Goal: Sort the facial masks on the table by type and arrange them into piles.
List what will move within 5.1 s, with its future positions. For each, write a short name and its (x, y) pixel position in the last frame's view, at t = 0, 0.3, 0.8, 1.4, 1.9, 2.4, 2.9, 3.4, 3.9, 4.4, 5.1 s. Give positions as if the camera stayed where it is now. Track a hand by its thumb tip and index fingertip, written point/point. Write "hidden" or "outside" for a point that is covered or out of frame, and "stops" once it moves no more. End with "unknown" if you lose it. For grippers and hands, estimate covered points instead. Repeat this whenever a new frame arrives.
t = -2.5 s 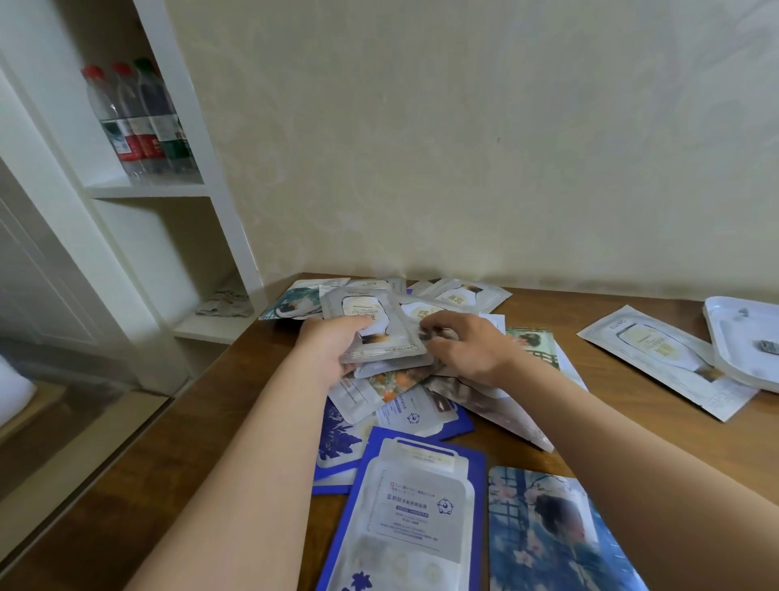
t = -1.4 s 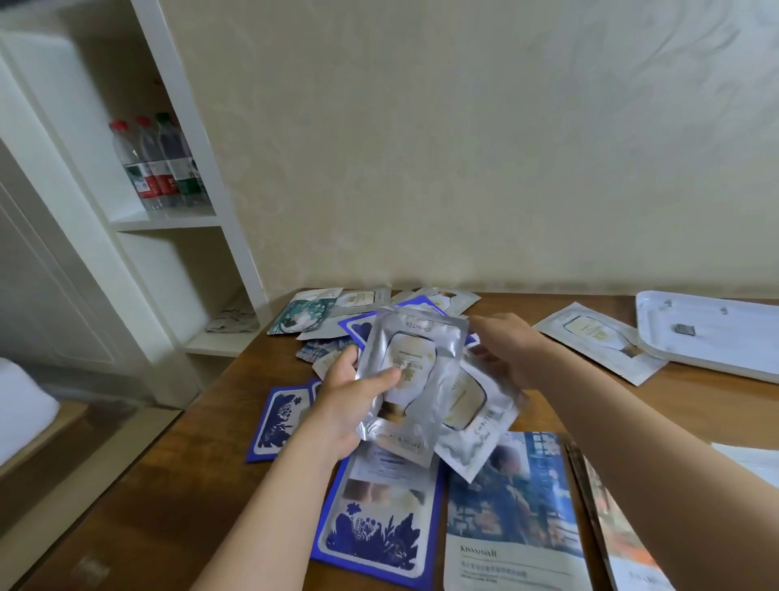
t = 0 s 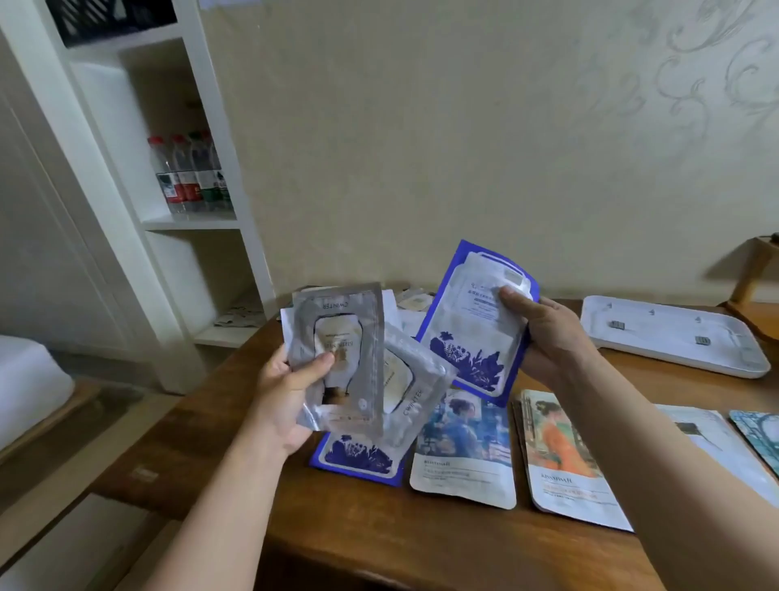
silver mask packet with bottle picture: (340, 357) (271, 342) (271, 359) (292, 356) (443, 344) (484, 320) (490, 318) (484, 328) (455, 342) (592, 357) (520, 360)
silver mask packet with bottle picture: (404, 388) (345, 352) (344, 367) (364, 369) (512, 411) (579, 380) (615, 378) (646, 367) (681, 372) outside (719, 397)
white mask packet with teal label: (389, 311) (210, 333) (207, 351) (231, 344) (386, 307) (427, 289) (432, 284) (425, 291) (519, 353) (674, 381) (463, 319)
blue-bordered floral mask packet: (478, 320) (428, 344) (371, 419) (373, 427) stops
left hand: (336, 362)/(331, 336) (273, 351)/(260, 330) (269, 366)/(257, 349) (287, 364)/(277, 345) (428, 344)/(416, 323) (471, 320)/(467, 306) (476, 320)/(475, 305) (467, 327)/(464, 312) (444, 342)/(439, 328) (578, 356)/(573, 340) (506, 354)/(500, 341)
right hand: (495, 294)/(488, 295) (444, 317)/(438, 316) (390, 388)/(399, 380) (400, 411)/(369, 388) (503, 381)/(497, 372) (605, 397)/(587, 364) (632, 418)/(622, 390) (657, 409)/(657, 384) (681, 412)/(687, 388) outside (735, 431)/(726, 400)

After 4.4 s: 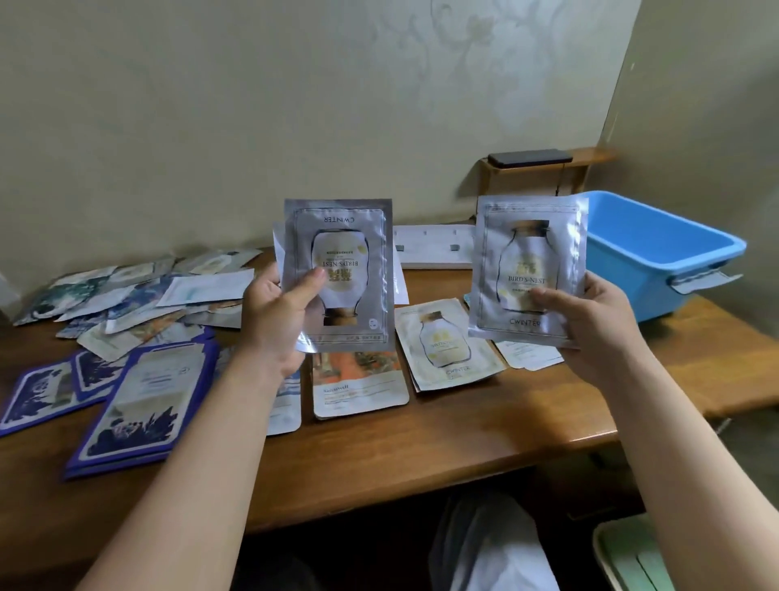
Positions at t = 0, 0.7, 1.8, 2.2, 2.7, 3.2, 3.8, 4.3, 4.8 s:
silver mask packet with bottle picture: (338, 274) (268, 290) outside outside outside (45, 317) (345, 269) (314, 294) (273, 249)
silver mask packet with bottle picture: (528, 269) (422, 282) (44, 409) (26, 441) (14, 452) stops
white mask packet with teal label: (399, 278) (206, 264) outside outside outside outside (250, 258) (269, 246) (144, 298)
left hand: (326, 275)/(321, 262) (260, 289)/(253, 278) outside outside outside (65, 314)/(54, 300) (281, 274)/(284, 270) (277, 290)/(263, 273) (114, 307)/(112, 290)
right hand: (531, 294)/(533, 275) (429, 304)/(430, 283) (45, 419)/(64, 398) (53, 438)/(53, 425) (62, 439)/(40, 431) (133, 362)/(145, 365) (397, 225)/(402, 205) (357, 297)/(352, 275) (331, 247)/(330, 226)

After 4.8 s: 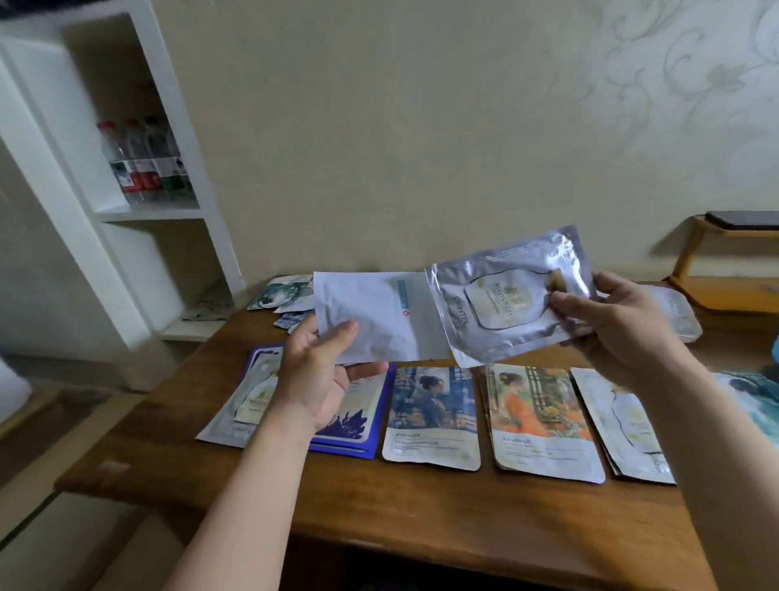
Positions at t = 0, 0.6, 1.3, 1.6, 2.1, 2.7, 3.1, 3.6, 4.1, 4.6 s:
silver mask packet with bottle picture: (511, 296) (249, 374) (247, 402) stops
white mask packet with teal label: (377, 317) (56, 371) (62, 381) (80, 353) (253, 313) (485, 326) (539, 322) (501, 324) (273, 339) (71, 350)
left hand: (360, 321)/(354, 305) (97, 371)/(74, 364) (137, 385)/(127, 368) (187, 358)/(187, 341) (304, 358)/(309, 332) (442, 359)/(436, 334) (444, 316)/(481, 328) (438, 347)/(444, 328) (350, 353)/(359, 329) (242, 350)/(254, 330)
right hand: (555, 301)/(551, 278) (287, 350)/(284, 344) (289, 341)/(284, 333) (256, 360)/(245, 340) (367, 318)/(373, 304) (470, 288)/(465, 284) (500, 305)/(518, 289) (483, 327)/(460, 314) (380, 339)/(371, 330) (282, 339)/(270, 327)

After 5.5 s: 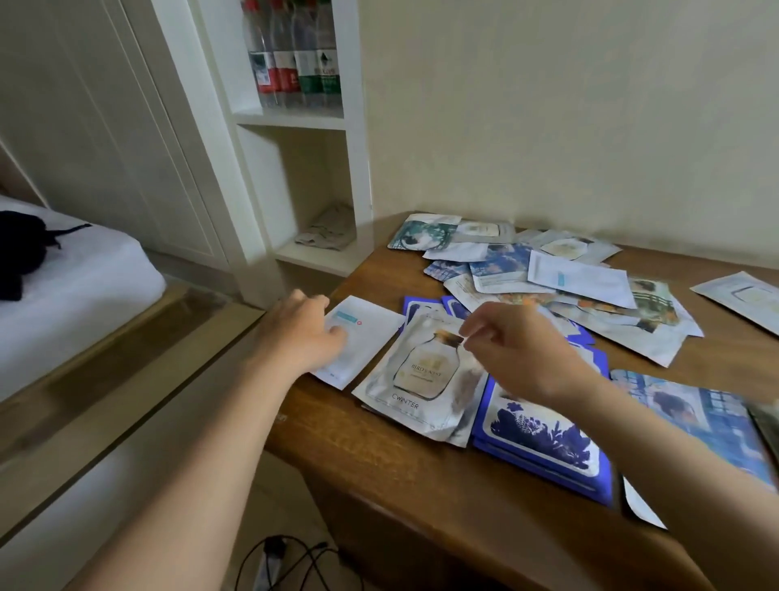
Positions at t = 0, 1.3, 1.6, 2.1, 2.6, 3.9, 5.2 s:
silver mask packet with bottle picture: (426, 369) (442, 378) (429, 367) (372, 355) (414, 376) (426, 372) (426, 372)
white mask packet with teal label: (353, 338) (321, 347) stops
blue-bordered floral mask packet: (422, 307) (422, 307) (427, 313) (434, 324) (460, 286) (473, 284) (473, 284)
blue-bordered floral mask packet: (456, 307) (456, 307) (456, 307) (470, 314) hidden (529, 293) (529, 293)
left hand: (338, 326)/(329, 311) (451, 361)/(395, 299) (414, 334)/(408, 332) (351, 329)/(357, 321) (415, 338)/(395, 344) (399, 328)/(403, 325) outside/(761, 350)
right hand: (477, 337)/(461, 335) (525, 316)/(526, 319) (527, 317)/(520, 315) (446, 354)/(431, 318) (485, 304)/(465, 284) (403, 413)/(413, 345) outside

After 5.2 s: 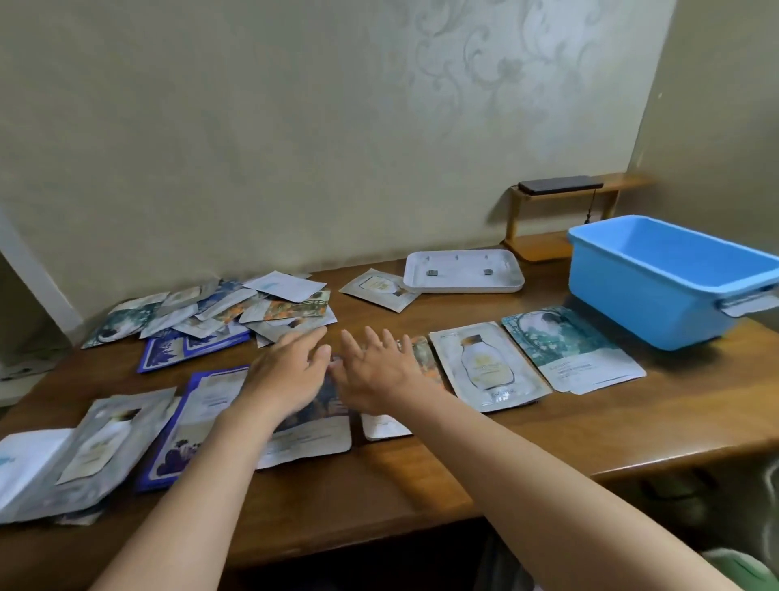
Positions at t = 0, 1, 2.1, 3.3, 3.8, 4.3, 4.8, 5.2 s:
silver mask packet with bottle picture: (381, 289) (381, 289) (354, 272) (436, 254) (478, 295) (472, 325) (486, 357) (489, 363)
left hand: (327, 340)/(325, 321) (400, 329)/(393, 320) (328, 309)/(336, 331) (404, 305)/(405, 294) (460, 322)/(457, 330) (455, 347)/(449, 344) (446, 355)/(449, 366) (438, 357)/(443, 354)
right hand: (330, 364)/(345, 326) (428, 322)/(428, 310) (380, 267)/(383, 269) (468, 262)/(470, 252) (511, 292)/(510, 283) (498, 315)/(500, 299) (506, 337)/(505, 313) (503, 338)/(507, 331)

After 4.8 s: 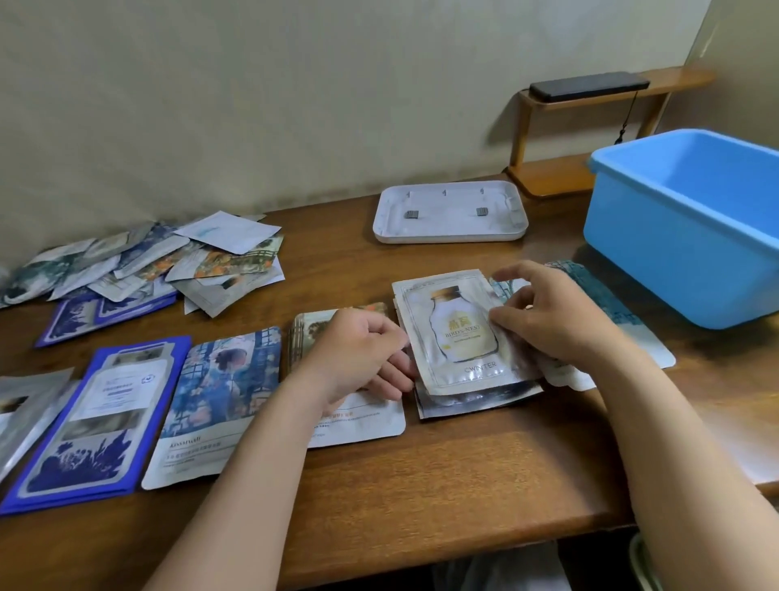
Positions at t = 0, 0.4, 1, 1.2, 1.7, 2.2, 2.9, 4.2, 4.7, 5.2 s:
silver mask packet with bottle picture: (463, 329) (465, 336) (518, 266) (500, 282) (502, 291) (495, 277) (470, 308) (446, 340) hidden hidden
left hand: (403, 334)/(408, 349) (394, 335)/(402, 331) stops
right hand: (487, 309)/(489, 275) (483, 309)/(490, 300) (546, 268)/(542, 257) (526, 282)/(520, 270) (531, 272)/(520, 263) (530, 266)/(513, 264) (503, 289)/(491, 287) (429, 308)/(437, 304) (57, 429)/(61, 423) outside/(13, 408)

